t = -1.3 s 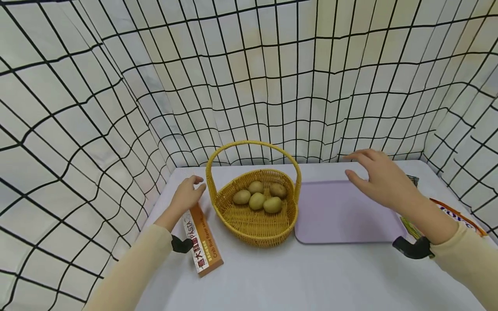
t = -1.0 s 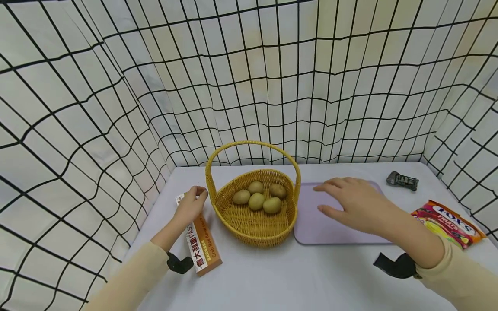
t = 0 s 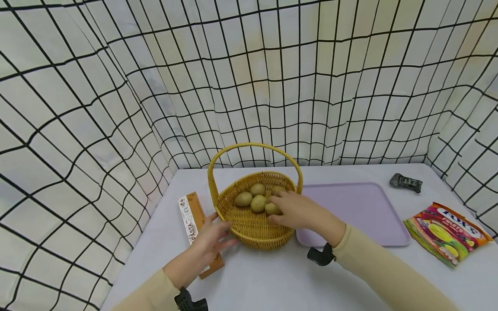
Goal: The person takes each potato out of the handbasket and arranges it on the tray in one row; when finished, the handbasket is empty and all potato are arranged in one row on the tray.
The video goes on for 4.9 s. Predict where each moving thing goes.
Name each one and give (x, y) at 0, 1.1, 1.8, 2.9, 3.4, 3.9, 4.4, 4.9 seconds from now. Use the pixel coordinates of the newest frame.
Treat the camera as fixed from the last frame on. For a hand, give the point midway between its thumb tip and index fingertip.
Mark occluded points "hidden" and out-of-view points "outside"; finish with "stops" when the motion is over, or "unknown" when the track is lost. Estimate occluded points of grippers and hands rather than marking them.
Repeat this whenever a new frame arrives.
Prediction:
yellow-brown potato: (272, 209) hidden hidden (305, 203) (323, 206) (321, 208) (315, 214) (315, 213)
right hand: (258, 210) (261, 214) (257, 219) (292, 208) (309, 207) (308, 210) (301, 214) (301, 212)

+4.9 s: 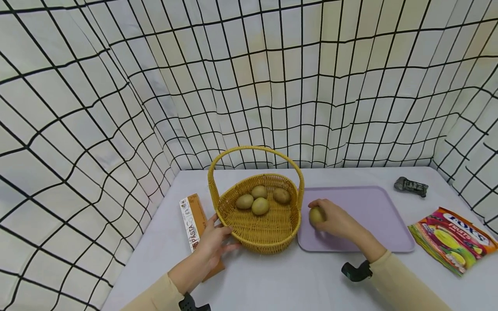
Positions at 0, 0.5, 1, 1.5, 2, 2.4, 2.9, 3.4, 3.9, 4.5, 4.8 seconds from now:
brown potato: (282, 195) (282, 195) (282, 195) (282, 195) hidden hidden hidden hidden (274, 199) (273, 200) (268, 198)
right hand: (302, 216) (303, 207) (294, 197) (265, 208) (251, 197) (250, 194) (255, 189) (260, 195) (260, 197) (257, 194) (253, 193)

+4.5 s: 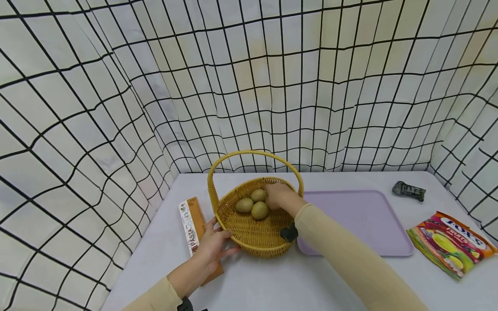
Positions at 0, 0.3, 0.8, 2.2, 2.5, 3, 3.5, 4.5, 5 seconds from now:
brown potato: (272, 203) (268, 201) (260, 197) (298, 199) (314, 198) (333, 205) (334, 213) (336, 221) (337, 221)
right hand: (257, 197) (253, 196) (247, 196) (288, 202) (300, 201) (319, 208) (321, 214) (321, 211) (308, 205)

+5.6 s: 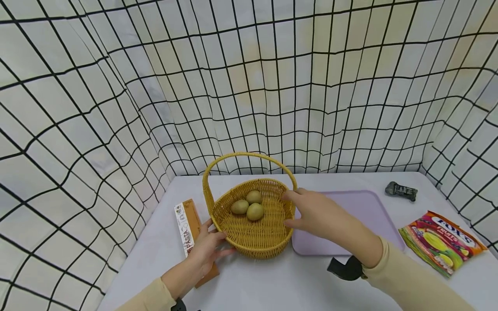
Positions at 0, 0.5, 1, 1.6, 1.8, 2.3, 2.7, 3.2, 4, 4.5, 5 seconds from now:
yellow-brown potato: (255, 212) (255, 212) (255, 212) (255, 212) (255, 212) (255, 212) (253, 213) (254, 213) (253, 210) (258, 213) (275, 223)
right hand: (274, 211) (257, 208) (249, 203) (240, 200) (239, 198) (240, 205) (243, 211) (245, 212) (242, 210) (248, 213) (266, 222)

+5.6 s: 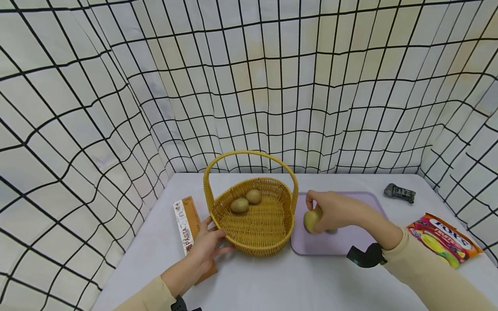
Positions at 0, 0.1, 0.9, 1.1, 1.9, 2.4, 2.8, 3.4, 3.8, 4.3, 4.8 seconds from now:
yellow-brown potato: (313, 221) (320, 220) (346, 219) stops
right hand: (303, 220) (309, 219) (335, 216) (335, 219) (329, 218) (327, 214) (314, 208) (289, 206) (266, 205) (242, 197) (237, 195)

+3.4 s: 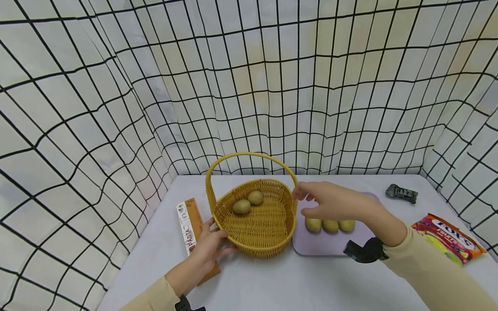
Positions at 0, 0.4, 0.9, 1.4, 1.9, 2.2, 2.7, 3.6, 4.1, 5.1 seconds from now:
yellow-brown potato: (242, 206) (242, 206) (242, 206) (242, 206) (242, 206) (240, 208) (241, 215) (242, 217) (245, 215) (258, 224)
right hand: (289, 206) (266, 206) (243, 197) (239, 196) (231, 199) (229, 201) (230, 206) (229, 210) (232, 210) (245, 219)

